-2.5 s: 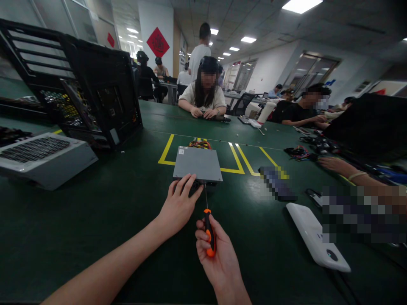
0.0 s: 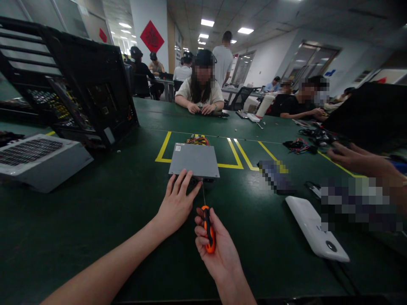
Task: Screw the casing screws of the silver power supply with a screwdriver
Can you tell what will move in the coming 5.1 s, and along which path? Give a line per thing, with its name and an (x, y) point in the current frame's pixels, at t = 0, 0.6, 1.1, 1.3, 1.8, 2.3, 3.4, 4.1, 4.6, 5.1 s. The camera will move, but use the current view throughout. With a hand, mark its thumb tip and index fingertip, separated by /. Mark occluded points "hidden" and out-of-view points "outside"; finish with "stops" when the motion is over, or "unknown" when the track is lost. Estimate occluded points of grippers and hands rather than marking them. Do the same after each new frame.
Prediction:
orange and black screwdriver: (208, 227) (208, 228) (209, 228) (211, 228) (211, 229) (236, 245) (242, 256) (201, 265) (202, 259) (203, 261)
small metal screw: hidden hidden hidden hidden hidden hidden hidden (189, 195) (191, 197) (196, 203)
left hand: (190, 199)/(202, 183) (190, 198)/(202, 182) (190, 198)/(201, 182) (190, 198)/(201, 182) (191, 198)/(202, 182) (196, 205)/(207, 196) (204, 199)/(205, 200) (189, 194)/(193, 183) (192, 197)/(194, 183) (196, 202)/(198, 196)
right hand: (208, 212)/(200, 211) (206, 212)/(199, 212) (209, 212)/(203, 211) (209, 212)/(203, 212) (209, 213)/(201, 212) (233, 228)/(228, 227) (242, 237)/(229, 237) (200, 243)/(188, 249) (200, 245)/(193, 248) (204, 239)/(192, 247)

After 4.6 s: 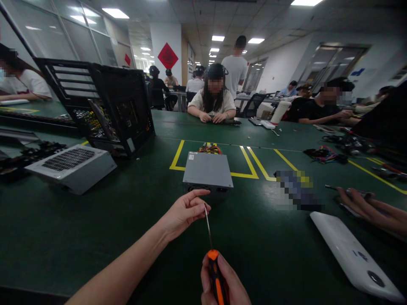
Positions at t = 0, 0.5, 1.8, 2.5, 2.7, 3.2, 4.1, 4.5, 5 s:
orange and black screwdriver: (216, 273) (217, 275) (238, 247) (236, 242) (235, 241) (242, 242) (248, 235) (254, 234) (252, 230)
small metal screw: (205, 206) (209, 213) (230, 194) (229, 191) (228, 189) (229, 190) (230, 191) (229, 190) hidden
left hand: (205, 206)/(207, 192) (210, 212)/(211, 206) (212, 210)/(216, 205) (211, 210)/(215, 206) (212, 209)/(216, 206) (206, 206)/(212, 198) (205, 204)/(215, 187) stops
right hand: (214, 257)/(207, 260) (218, 251)/(206, 259) (236, 228)/(229, 227) (236, 225)/(228, 223) (234, 227)/(226, 223) (239, 226)/(236, 226) (246, 233)/(245, 224) (252, 235)/(250, 224) (247, 237)/(245, 234)

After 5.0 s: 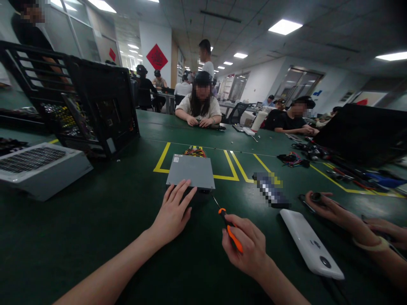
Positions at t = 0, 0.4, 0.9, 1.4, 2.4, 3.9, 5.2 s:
orange and black screwdriver: (229, 228) (232, 230) (231, 224) (232, 227) (225, 229) (222, 239) (225, 239)
left hand: (187, 207)/(197, 188) (187, 207)/(198, 189) (186, 207)/(197, 189) (186, 207)/(197, 189) (189, 207)/(198, 197) (199, 208)/(212, 195) unknown
right hand: (225, 234)/(222, 232) (230, 235)/(229, 232) (228, 234)/(225, 233) (232, 235)/(226, 230) (224, 243)/(219, 243) (215, 250)/(214, 244) (220, 249)/(219, 246)

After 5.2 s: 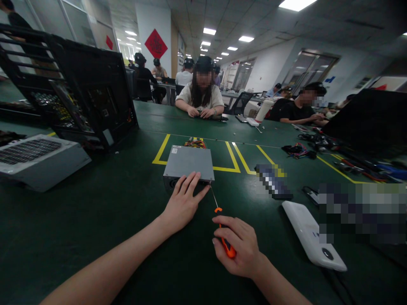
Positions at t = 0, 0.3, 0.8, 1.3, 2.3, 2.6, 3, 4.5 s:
orange and black screwdriver: (223, 230) (222, 230) (223, 232) (217, 232) (209, 227) (208, 227) (207, 229) (259, 218)
right hand: (218, 241)/(216, 238) (215, 240)/(212, 238) (219, 242)/(214, 240) (216, 245)/(209, 242) (209, 236)/(202, 232) (202, 242)/(202, 232) (203, 240)/(201, 234) (241, 213)/(243, 206)

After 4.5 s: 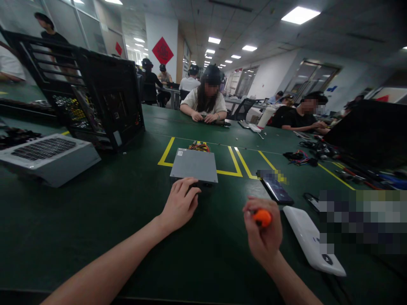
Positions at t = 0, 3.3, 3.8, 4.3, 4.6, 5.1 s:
orange and black screwdriver: (260, 218) hidden hidden (181, 199) (229, 185) (234, 194)
silver power supply with coloured wires: hidden hidden hidden (127, 215) (195, 192) (211, 181)

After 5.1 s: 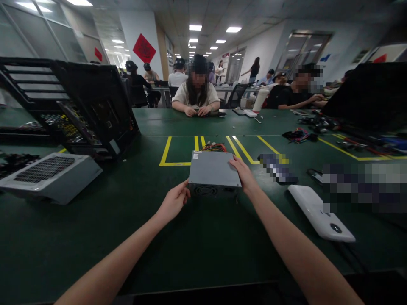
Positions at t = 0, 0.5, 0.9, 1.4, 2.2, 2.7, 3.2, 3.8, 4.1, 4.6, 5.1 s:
orange and black screwdriver: (238, 182) (242, 186) (241, 188) (241, 186) (230, 180) (230, 183) (240, 182) (247, 175) (258, 172) (270, 181) (266, 184)
silver power supply with coloured wires: (214, 174) (212, 169) (211, 169) (212, 169) (205, 164) stops
left hand: (187, 188)/(193, 188) (128, 183)/(129, 179) (105, 186)/(101, 183) (101, 186)/(89, 191) (182, 172)/(182, 176) (183, 166)/(188, 164) (212, 190)/(217, 191) (208, 187)/(209, 186) (218, 195)/(218, 194) (224, 201)/(224, 202) (225, 204)/(225, 205)
right hand: (230, 160)/(229, 156) (234, 167)/(232, 169) (234, 170)/(233, 172) (237, 168)/(234, 173) (225, 163)/(223, 159) (224, 164)/(220, 160) (236, 162)/(234, 161) (245, 160)/(247, 159) (266, 155)/(262, 160) (296, 165)/(281, 173) (293, 173)/(274, 182)

